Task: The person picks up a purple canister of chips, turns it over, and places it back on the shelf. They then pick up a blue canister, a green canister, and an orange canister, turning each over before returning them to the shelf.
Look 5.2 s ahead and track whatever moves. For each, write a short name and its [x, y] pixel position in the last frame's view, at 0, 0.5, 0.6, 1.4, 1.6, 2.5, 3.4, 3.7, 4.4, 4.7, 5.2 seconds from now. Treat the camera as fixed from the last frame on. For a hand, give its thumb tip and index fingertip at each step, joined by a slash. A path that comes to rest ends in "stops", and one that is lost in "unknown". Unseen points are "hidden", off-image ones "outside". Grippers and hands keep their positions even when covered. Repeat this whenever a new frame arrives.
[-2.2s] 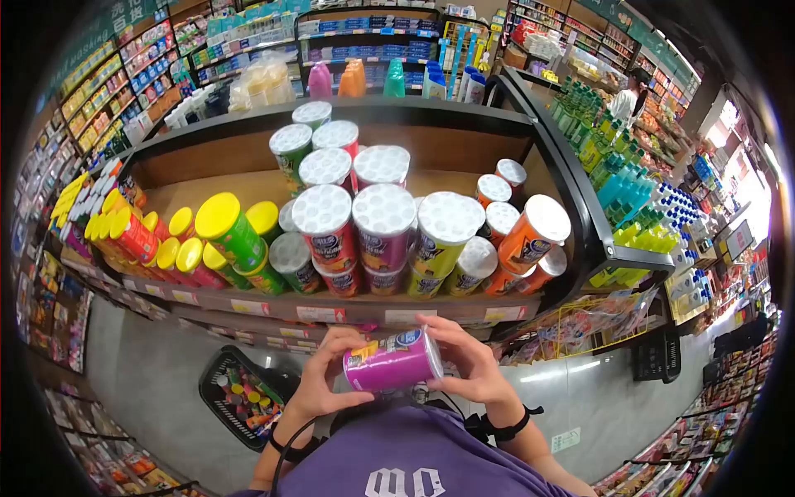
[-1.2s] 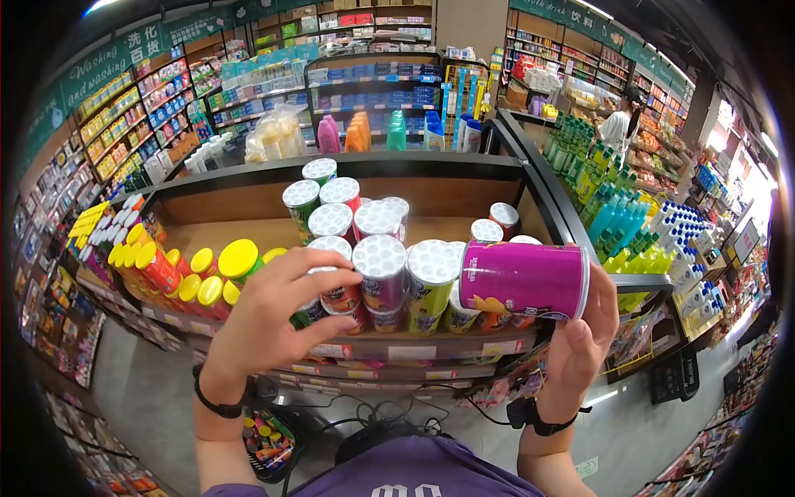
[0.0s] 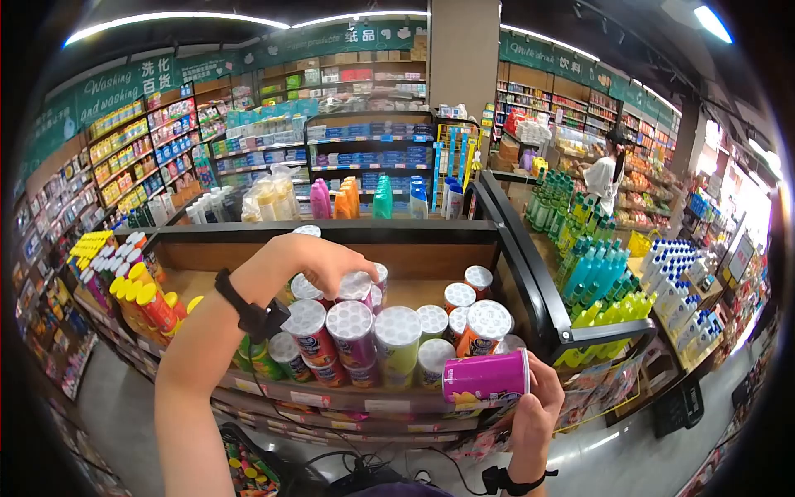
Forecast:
purple chip canister: [486, 379] [485, 386] [482, 389] [468, 396] [468, 397] [466, 403] [372, 354] [356, 329] [353, 336] stops
purple chip canister: [355, 292] [367, 279] [367, 278] [363, 264] [363, 264] [363, 264] [363, 264] [363, 264] [363, 264] [363, 264] hidden
purple chip canister: [353, 334] [353, 334] [353, 334] [357, 334] [356, 328] [356, 305] [346, 295] [346, 295] [346, 295] [346, 295] hidden
left hand: [331, 304]/[371, 283] [348, 284]/[377, 255] [350, 282]/[374, 252] [343, 350]/[365, 309] [341, 340]/[368, 299] [346, 311]/[366, 275] [296, 365]/[306, 325] [296, 369]/[300, 330] [294, 369]/[299, 329] [246, 413]/[240, 390] outside
right hand: [526, 397]/[530, 358] [520, 404]/[525, 368] [517, 408]/[525, 370] [498, 415]/[508, 379] unknown

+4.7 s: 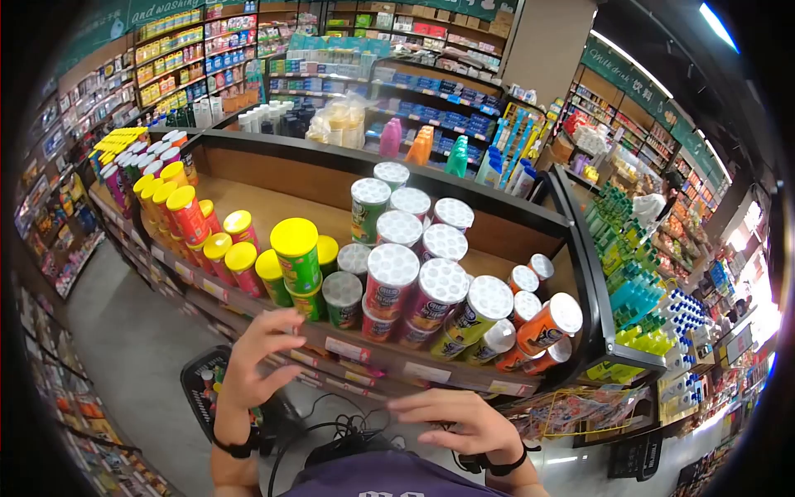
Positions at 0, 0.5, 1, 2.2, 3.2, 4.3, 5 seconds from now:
blue Lay's chip canister: hidden [237, 432] [237, 432] [240, 432] [248, 437] [130, 471] [101, 441]
left hand: [301, 369]/[300, 341] [201, 460]/[200, 453] outside outside outside unknown
right hand: [420, 436]/[404, 417] [338, 431]/[330, 421] [307, 424]/[308, 419] [240, 428]/[241, 423] [246, 438]/[246, 426] [107, 458]/[100, 444] [73, 415]/[73, 403]

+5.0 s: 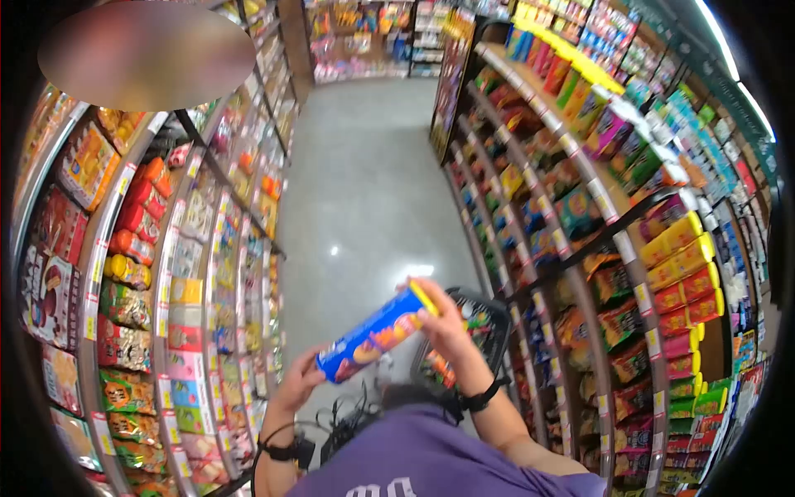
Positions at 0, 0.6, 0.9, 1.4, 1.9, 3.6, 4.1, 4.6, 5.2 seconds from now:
blue Lay's chip canister: [375, 333] [359, 230] [353, 167] [362, 100] [366, 76] hidden [446, 18] stops
left hand: [327, 377]/[330, 348] [314, 294]/[342, 269] [309, 222]/[344, 210] [316, 131]/[354, 140] [340, 113]/[354, 107] unknown
right hand: [417, 314]/[410, 281] [381, 221]/[373, 205] [353, 190]/[356, 172] [354, 106]/[367, 100] [361, 93]/[386, 86] unknown

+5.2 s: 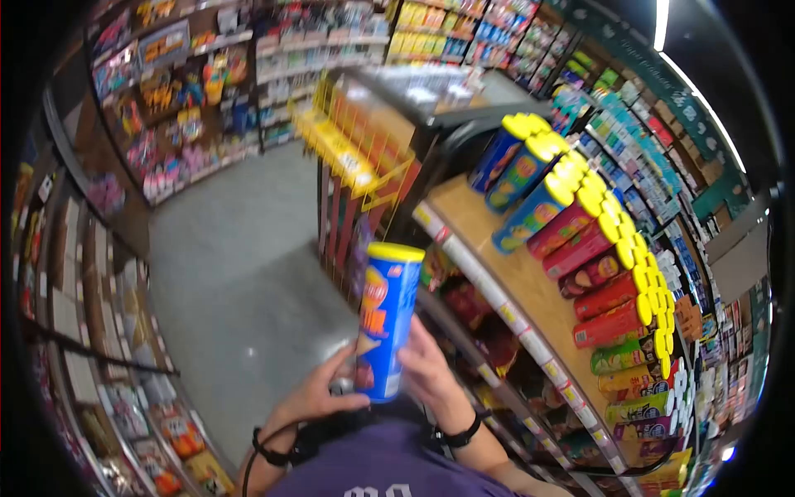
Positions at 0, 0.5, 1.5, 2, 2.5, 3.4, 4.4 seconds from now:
blue Lay's chip canister: [388, 323] [388, 325] [383, 328] [337, 324] [346, 328] [384, 296] [488, 167]
left hand: [367, 407]/[358, 344] [367, 403]/[357, 341] [359, 408]/[362, 359] [337, 392]/[329, 330] [341, 393]/[339, 335] [376, 343]/[362, 295] [487, 203]/[468, 169]
right hand: [399, 353]/[386, 309] [394, 355]/[389, 311] [415, 302]/[362, 295] [443, 319]/[390, 291] [445, 345]/[396, 301] [451, 358]/[422, 303] [522, 302]/[503, 275]

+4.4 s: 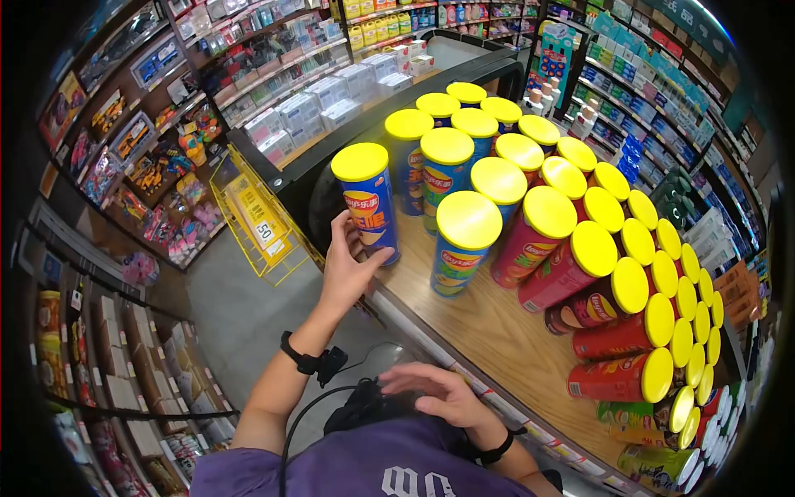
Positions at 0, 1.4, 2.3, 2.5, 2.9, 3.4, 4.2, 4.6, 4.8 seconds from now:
blue Lay's chip canister: [370, 207] [381, 192] stops
short green chip canister: hidden hidden [536, 493] [536, 493] [536, 493] [476, 490] outside outside outside
left hand: [391, 251]/[357, 212] [341, 301]/[347, 291] [401, 424]/[393, 420] [399, 439]/[392, 433] [399, 460]/[393, 453] [382, 458]/[381, 451] [381, 467]/[383, 459] [366, 455]/[370, 448] [329, 434]/[335, 426]
right hand: [414, 405]/[392, 367] [468, 494]/[474, 480] outside outside outside [466, 491]/[468, 493] outside outside outside

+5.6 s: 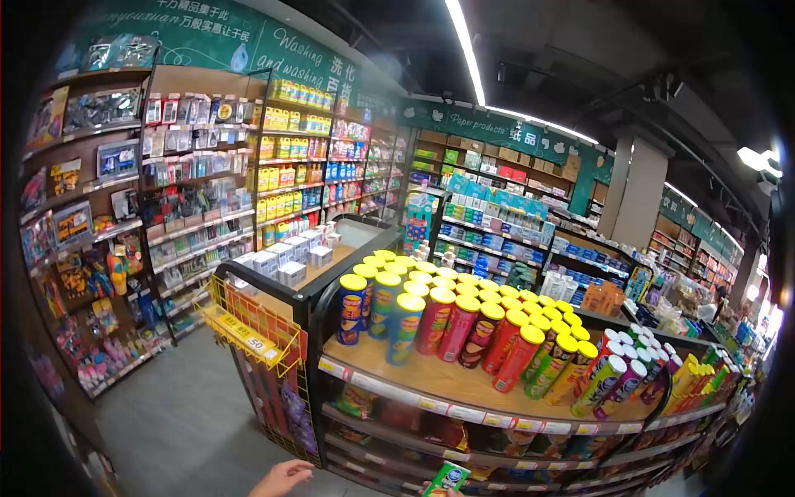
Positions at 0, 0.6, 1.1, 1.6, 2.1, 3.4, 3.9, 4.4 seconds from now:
short green chip canister: [447, 481] [450, 449] [457, 460] [453, 485] [457, 488] outside outside outside
left hand: [310, 474]/[313, 468] [368, 443]/[373, 436] [388, 421]/[396, 418] [395, 436]/[404, 436] [384, 445]/[393, 443] [473, 487]/[480, 485] outside outside
right hand: [442, 485]/[431, 474] [470, 439]/[447, 432] [467, 447]/[457, 438] [454, 467]/[449, 458] [449, 473]/[446, 463] outside outside unknown

